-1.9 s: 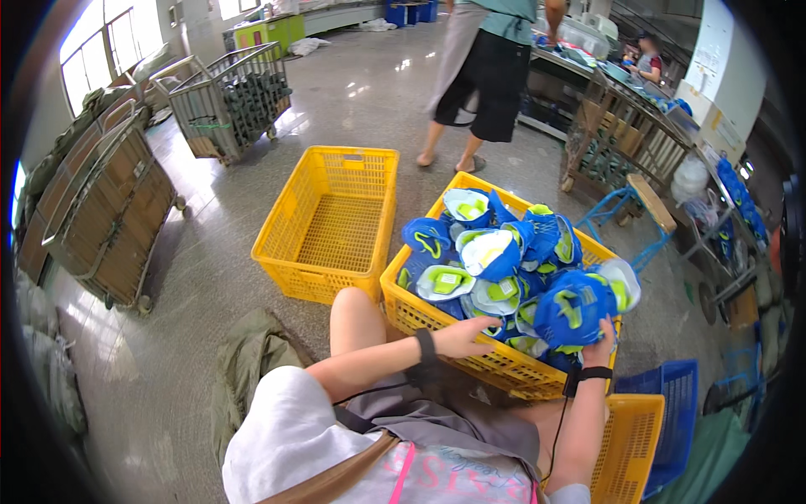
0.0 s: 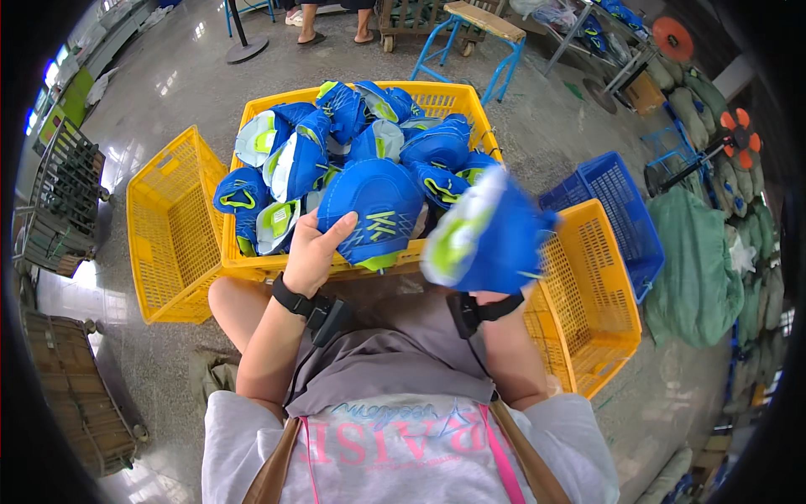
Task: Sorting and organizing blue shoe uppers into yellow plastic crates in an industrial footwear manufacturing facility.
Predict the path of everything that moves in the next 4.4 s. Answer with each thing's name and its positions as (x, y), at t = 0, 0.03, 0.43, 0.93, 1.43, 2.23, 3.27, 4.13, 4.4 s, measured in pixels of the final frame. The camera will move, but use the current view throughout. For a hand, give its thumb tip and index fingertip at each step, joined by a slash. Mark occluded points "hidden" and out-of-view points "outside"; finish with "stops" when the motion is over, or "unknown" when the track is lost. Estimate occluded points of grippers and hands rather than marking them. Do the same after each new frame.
blue shoe upper: (489, 237) (458, 239) (428, 242) (419, 292) (478, 316) (551, 250) stops
blue shoe upper: (371, 212) (377, 213) (374, 241) (377, 214) (394, 207) (554, 293) hidden hidden hidden
blue shoe upper: (438, 184) (438, 184) (438, 184) (438, 184) (438, 184) (433, 186) (585, 213) (552, 259) (564, 309)
left hand: (353, 214)/(356, 198) (358, 215)/(361, 200) (401, 289)/(402, 231) (373, 241)/(375, 221) (366, 194)/(383, 185) (415, 196)/(402, 157) (476, 207)/(486, 185) (433, 218)/(433, 191) (439, 163)/(422, 115)
right hand: (505, 215)/(485, 196) (489, 219)/(476, 199) (457, 221)/(459, 205) (470, 259)/(468, 235) (520, 315)/(521, 282) (537, 323)/(550, 307) (595, 222)/(592, 207) (576, 274)/(569, 244) (600, 309)/(609, 304)

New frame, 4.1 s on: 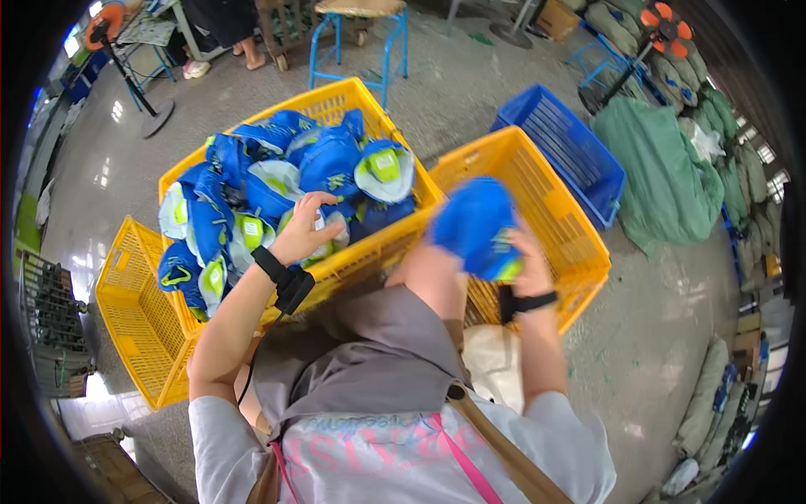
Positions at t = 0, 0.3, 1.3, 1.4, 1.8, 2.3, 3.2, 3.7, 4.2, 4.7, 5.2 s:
blue shoe upper: (477, 227) (510, 277) stops
blue shoe upper: (330, 161) (330, 161) (239, 275) (256, 276) (270, 290) (153, 357) (153, 357) (153, 357) hidden hidden hidden
blue shoe upper: hidden hidden (422, 250) (396, 257) (259, 294) (153, 320) stops
blue shoe upper: hidden hidden hidden hidden hidden (240, 242) (219, 279) (225, 267) (167, 286) (146, 362) (146, 362)
blue shoe upper: hidden hidden hidden hidden hidden hidden (229, 237) (336, 284) (382, 226) (511, 240) (511, 240)
left hand: (341, 230)/(334, 202) (335, 170)/(303, 131) (243, 271)/(245, 271) (244, 276)/(231, 214) (249, 313)/(255, 279) (201, 263)/(157, 230) (246, 291)/(194, 254) (208, 286)/(206, 265) (154, 306)/(146, 296) (276, 303)/(268, 253) (238, 252)/(229, 244)
right hand: (511, 234)/(496, 202) (563, 253)/(571, 244) (429, 244)/(391, 246) (394, 256)/(353, 247) (293, 296)/(301, 248) (338, 274)/(337, 252) (236, 272)/(239, 214) (340, 282)/(313, 248) (389, 230)/(377, 195) (370, 245)/(356, 223) (336, 256)/(320, 233)

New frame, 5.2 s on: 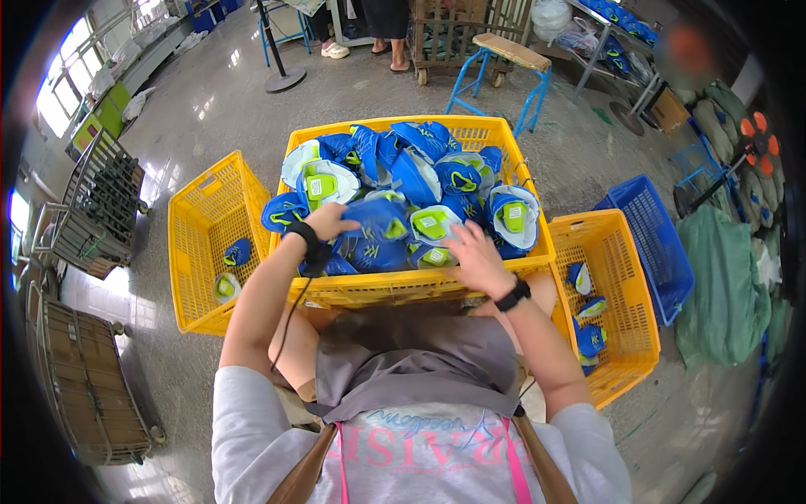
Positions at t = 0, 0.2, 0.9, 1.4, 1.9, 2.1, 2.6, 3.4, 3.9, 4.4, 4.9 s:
blue shoe upper: (375, 220) (366, 192) (397, 213) (419, 244) (450, 229) (442, 242) (423, 296) (243, 249) stops
blue shoe upper: (435, 226) (429, 235) (511, 269) (470, 278) (469, 294) (476, 307) (484, 304) (588, 310) (588, 310) hidden hidden
blue shoe upper: hidden hidden hidden hidden (429, 190) (412, 190) (467, 236) (447, 285) (442, 254) (565, 257) (594, 312)
blue shoe upper: (283, 212) (283, 212) (283, 212) (283, 212) (283, 212) (283, 212) (283, 212) (283, 212) (299, 207) (340, 241) (222, 226)
left hand: (356, 229)/(348, 218) (349, 205)/(347, 201) (391, 193)/(393, 178) (438, 199)/(448, 188) (403, 247)/(418, 247) (393, 230)/(401, 233) (396, 246)/(412, 244) (421, 294)/(427, 274) (306, 229)/(294, 223) (326, 262)/(321, 249) (352, 221)/(327, 195)
right hand: (452, 268)/(447, 242) (454, 251)/(440, 241) (540, 255)/(519, 230) (501, 247)/(475, 226) (505, 274)/(488, 237) (524, 286)/(503, 264) (517, 270)/(496, 251) (474, 281)/(481, 247) (462, 268)/(461, 252) (589, 263)/(586, 257) (550, 269)/(553, 262)

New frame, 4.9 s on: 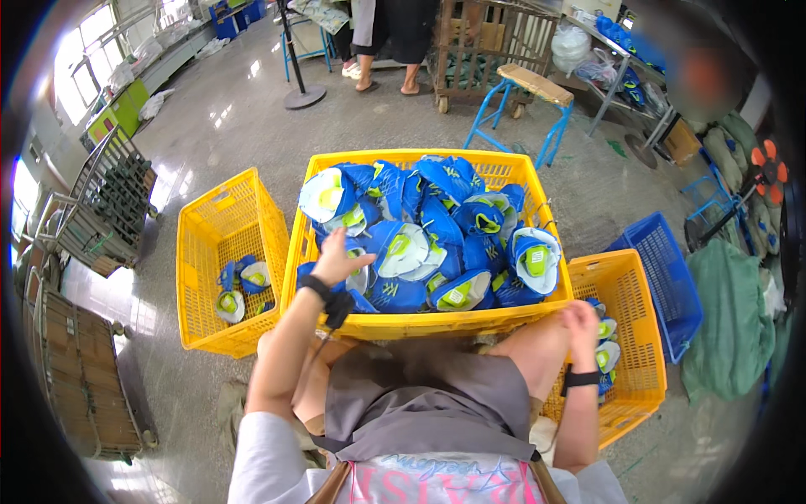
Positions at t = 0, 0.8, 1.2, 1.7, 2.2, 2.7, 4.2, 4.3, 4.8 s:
blue shoe upper: (346, 220) (438, 316) (205, 272) (222, 281) stops
blue shoe upper: hidden (410, 251) (410, 251) (422, 256) (409, 270) (414, 263) (243, 306) stops
blue shoe upper: hidden (426, 268) (426, 268) (469, 264) (482, 294) (456, 305) hidden hidden hidden
blue shoe upper: hidden hidden hidden hidden hidden hidden (395, 205) (402, 210) (406, 240)
blue shoe upper: hidden hidden hidden (446, 181) (446, 181) (446, 181) (504, 180) (499, 202) (464, 289)
left hand: (369, 258)/(344, 229) (425, 315)/(428, 293) (221, 268)/(209, 261) (398, 260)/(397, 253) (398, 284)/(385, 284) (418, 300)/(417, 277) (390, 224)/(388, 211) (404, 230)/(396, 216) (400, 270)/(367, 230)
right hand: (565, 313)/(568, 306) (466, 326)/(466, 296) (517, 291)/(518, 260) (447, 282)/(449, 279) (514, 279)/(514, 264) (491, 278)/(484, 268) (515, 180)/(492, 181) (508, 208)/(487, 202) (492, 326)/(493, 301)

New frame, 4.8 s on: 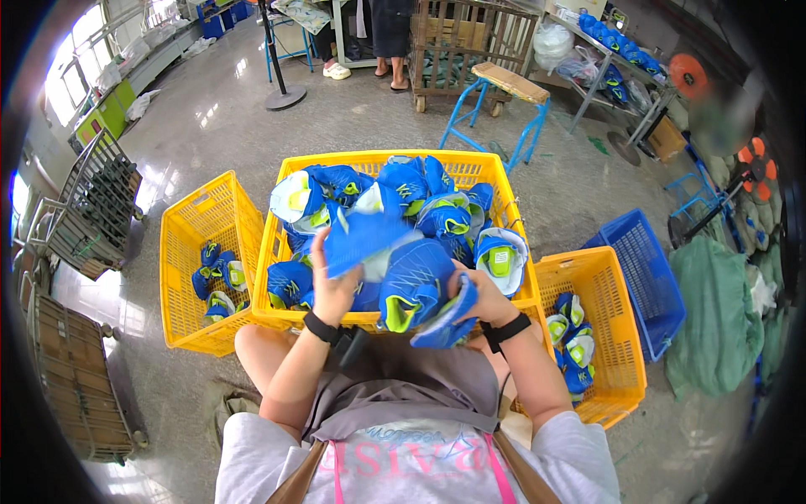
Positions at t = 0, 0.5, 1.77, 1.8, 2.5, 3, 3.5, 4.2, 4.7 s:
blue shoe upper: (365, 239) (369, 275) (531, 294) (549, 295) (540, 285) (360, 295) (438, 278) (434, 289) (365, 235)
blue shoe upper: (418, 287) (450, 328) (524, 345) (537, 346) (571, 323) hidden hidden hidden hidden
blue shoe upper: (500, 260) (500, 260) (500, 260) (500, 260) (500, 260) (488, 267) (449, 323) (502, 323) (450, 309)
left hand: (360, 269)/(327, 230) (352, 287)/(355, 280) (506, 361)/(515, 331) (521, 356)/(530, 333) (532, 286)/(527, 265) (347, 307)/(353, 294) (395, 280)/(429, 285) (417, 343)/(408, 285) (369, 286)/(381, 269)
right hand: (450, 323)/(452, 299) (489, 341)/(482, 313) (519, 355)/(536, 324) (532, 357)/(552, 328) (569, 313)/(590, 293) (498, 247)/(499, 242) (450, 307)/(475, 302) (504, 288)/(489, 293) (480, 259)/(472, 262)

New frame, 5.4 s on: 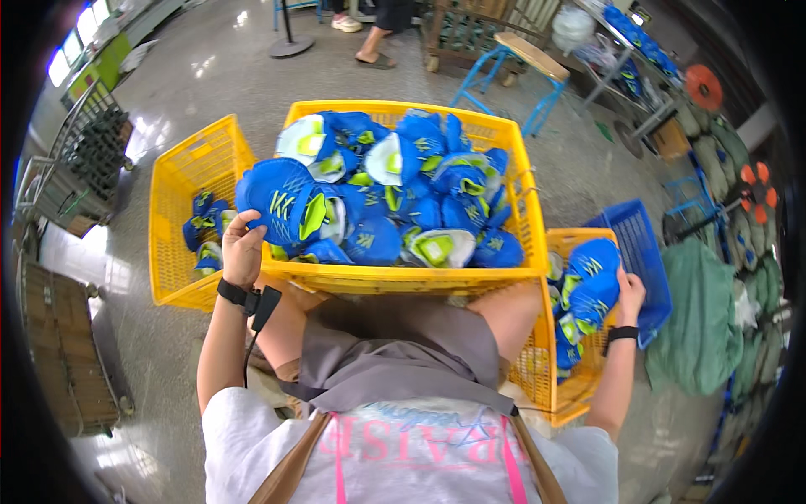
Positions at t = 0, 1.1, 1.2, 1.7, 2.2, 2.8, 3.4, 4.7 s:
blue shoe upper: (280, 202) (195, 230) (195, 230) hidden hidden hidden hidden hidden
blue shoe upper: (592, 280) (573, 333) (573, 333) (573, 333) (573, 333) (573, 333) hidden hidden
blue shoe upper: hidden (333, 206) (335, 208) (365, 176) (439, 221) (413, 250) (180, 255) (180, 255)
blue shoe upper: hidden hidden hidden hidden (293, 233) (293, 233) (293, 233) (277, 217)
left hand: (263, 230)/(258, 213) (322, 182)/(339, 171) (327, 187)/(348, 171) (347, 159)/(347, 149) (381, 217)/(405, 215) (400, 280)/(392, 244) (299, 222)/(291, 191) (248, 228)/(255, 210)
right hand: (622, 267)/(620, 271) (441, 286)/(438, 274) (438, 280)/(436, 268) (456, 295)/(454, 271) (468, 233)/(454, 221) (444, 263)/(443, 243) (406, 298)/(404, 270) (415, 153)/(427, 131)

